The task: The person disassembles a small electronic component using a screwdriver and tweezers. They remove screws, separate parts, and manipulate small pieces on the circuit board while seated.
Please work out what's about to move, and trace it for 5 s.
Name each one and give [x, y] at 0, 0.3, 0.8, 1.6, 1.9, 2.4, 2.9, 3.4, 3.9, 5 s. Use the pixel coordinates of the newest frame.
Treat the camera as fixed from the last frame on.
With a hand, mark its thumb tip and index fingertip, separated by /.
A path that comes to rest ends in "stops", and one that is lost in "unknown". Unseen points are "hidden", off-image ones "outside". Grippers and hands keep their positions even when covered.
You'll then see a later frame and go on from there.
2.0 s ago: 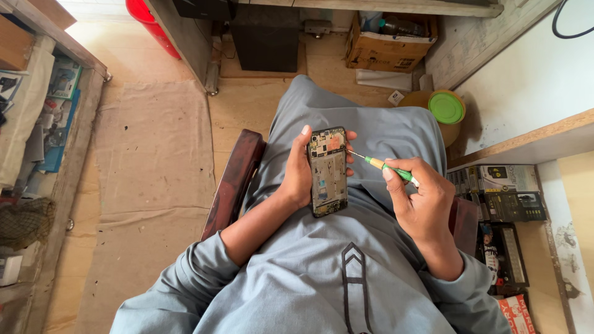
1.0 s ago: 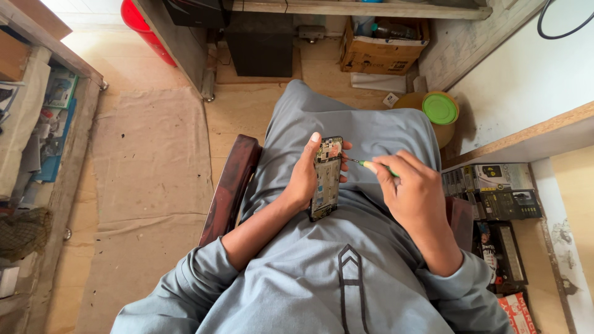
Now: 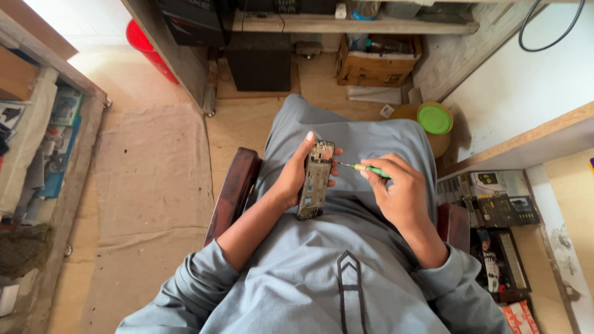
green and yellow screwdriver: [364, 169] [364, 169] [369, 171] [371, 174] [369, 172] [376, 175] [367, 169] [360, 178] [378, 176] hidden
circuit board with orange patch: [321, 153] [321, 152] [326, 155] [326, 154] [326, 154] [337, 165] [322, 152] [320, 151] [315, 151] [315, 155]
left hand: [308, 134]/[340, 153] [310, 131]/[340, 153] [317, 135]/[343, 157] [317, 135]/[343, 157] [317, 134]/[343, 156] [334, 150]/[350, 164] [313, 134]/[341, 150] [310, 132]/[339, 150] [299, 128]/[337, 147] [299, 132]/[338, 152]
right hand: [363, 170]/[367, 161] [363, 172]/[365, 159] [368, 173]/[370, 159] [364, 175]/[370, 162] [369, 171]/[368, 160] [371, 171]/[373, 162] [365, 172]/[369, 159] [360, 182]/[358, 174] [377, 181]/[378, 176] unknown

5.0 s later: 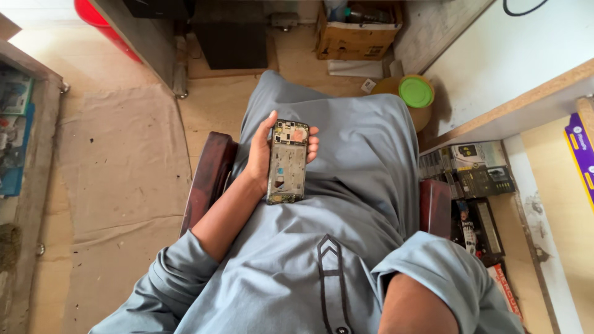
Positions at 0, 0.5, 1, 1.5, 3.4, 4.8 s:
opened smartphone chassis: [288, 162] [289, 164] [293, 162] [295, 162] [304, 158] [314, 158]
circuit board with orange patch: [291, 134] [292, 135] [295, 134] [296, 132] [304, 128] [310, 131]
left hand: [272, 110]/[315, 129] [273, 111]/[316, 130] [275, 111]/[318, 128] [276, 112]/[320, 127] [282, 107]/[329, 119] [318, 133]/[324, 126]

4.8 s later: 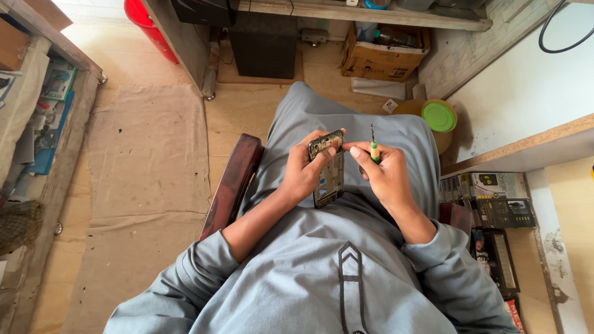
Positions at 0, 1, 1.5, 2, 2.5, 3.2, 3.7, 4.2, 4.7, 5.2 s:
opened smartphone chassis: [328, 171] [329, 172] [329, 173] [329, 173] [331, 171] [338, 166] [338, 164] [326, 171] [323, 174] [327, 179]
green and yellow screwdriver: [375, 151] [380, 146] [378, 149] [378, 149] [367, 158] [361, 159] [357, 160] [370, 152] [365, 162] [355, 171]
left hand: [334, 147]/[340, 142] [337, 150]/[343, 144] [334, 153]/[342, 142] [335, 152]/[342, 144] [336, 157]/[347, 137] [343, 170]/[349, 138] [341, 166]/[349, 136] [321, 148]/[338, 135] [302, 124]/[341, 132] [310, 128]/[352, 139]
right hand: [352, 151]/[345, 148] [360, 148]/[349, 152] [357, 151]/[348, 153] [356, 149]/[352, 151] [347, 151]/[350, 149] [348, 155]/[357, 155] [347, 156]/[356, 155] [350, 150]/[352, 149] [339, 161]/[348, 134] [340, 165]/[343, 140]

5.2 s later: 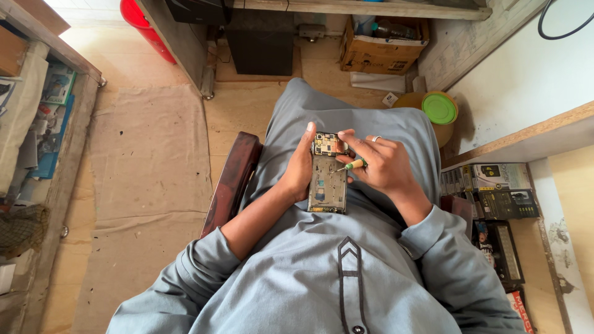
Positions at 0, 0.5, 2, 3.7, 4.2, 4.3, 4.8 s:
opened smartphone chassis: [328, 173] [331, 173] [324, 166] [403, 9] hidden hidden hidden
green and yellow screwdriver: [355, 164] [363, 162] [394, 135] [473, 135] [450, 141] [449, 141] [452, 135]
circuit board with orange patch: [329, 145] [337, 138] [356, 131] [423, 123] [402, 127] stops
left hand: [310, 122]/[353, 133] [318, 127]/[354, 131] [307, 120]/[344, 136] outside unknown
right hand: [341, 159]/[343, 134] [348, 144]/[353, 137] [377, 132]/[375, 146] [441, 130]/[445, 123] [418, 133]/[431, 128] [418, 133]/[432, 124] [421, 129]/[426, 121]

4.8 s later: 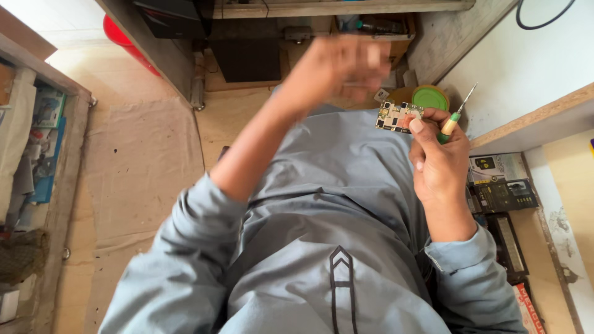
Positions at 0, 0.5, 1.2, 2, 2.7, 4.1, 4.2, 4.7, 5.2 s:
green and yellow screwdriver: [450, 125] [441, 82] [368, 135] [392, 128] [378, 138] [381, 154] [383, 154] [413, 113] [474, 105]
circuit board with orange patch: [399, 117] [375, 96] [352, 124] [354, 135] [339, 133] [337, 145] [338, 144] [344, 112] [378, 108]
left hand: [374, 47]/[384, 47] [346, 88]/[354, 88] [347, 127]/[360, 118] [342, 121]/[370, 132] [325, 117]/[355, 135] [311, 133]/[353, 140] [310, 133]/[355, 139] [305, 97]/[365, 102] [327, 102]/[401, 94]
right hand: [417, 122]/[422, 112] [407, 95]/[409, 79] [353, 137]/[361, 128] [374, 131]/[372, 135] [351, 146]/[358, 125] [348, 159]/[355, 128] [348, 159]/[356, 127] [366, 130]/[370, 86] [403, 126]/[415, 69]

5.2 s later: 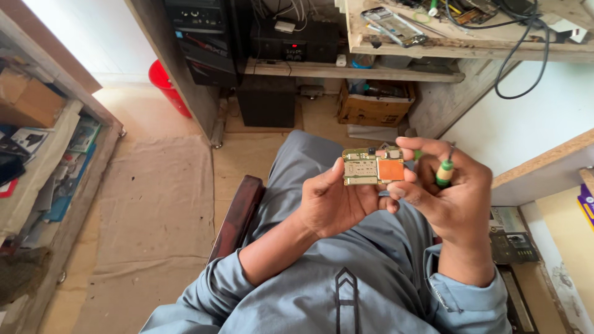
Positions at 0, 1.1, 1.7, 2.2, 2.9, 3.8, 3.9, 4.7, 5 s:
circuit board with orange patch: [374, 167] [376, 165] [370, 170] [375, 175] [379, 179] [373, 179] [373, 179] [380, 187] [380, 189]
left hand: [336, 158]/[391, 159] [336, 147]/[399, 169] [333, 149]/[396, 174] [336, 160]/[391, 165] [342, 172]/[392, 169] [334, 168]/[395, 173] [334, 169]/[393, 174] [342, 181]/[396, 189] [344, 188]/[399, 185]
right hand: [393, 182]/[402, 142] [426, 175]/[406, 154] [418, 187]/[405, 156] [414, 183]/[403, 156] [418, 179]/[404, 154] [414, 184]/[403, 156] [414, 185]/[402, 157] [414, 175]/[407, 167] [413, 178]/[410, 171]

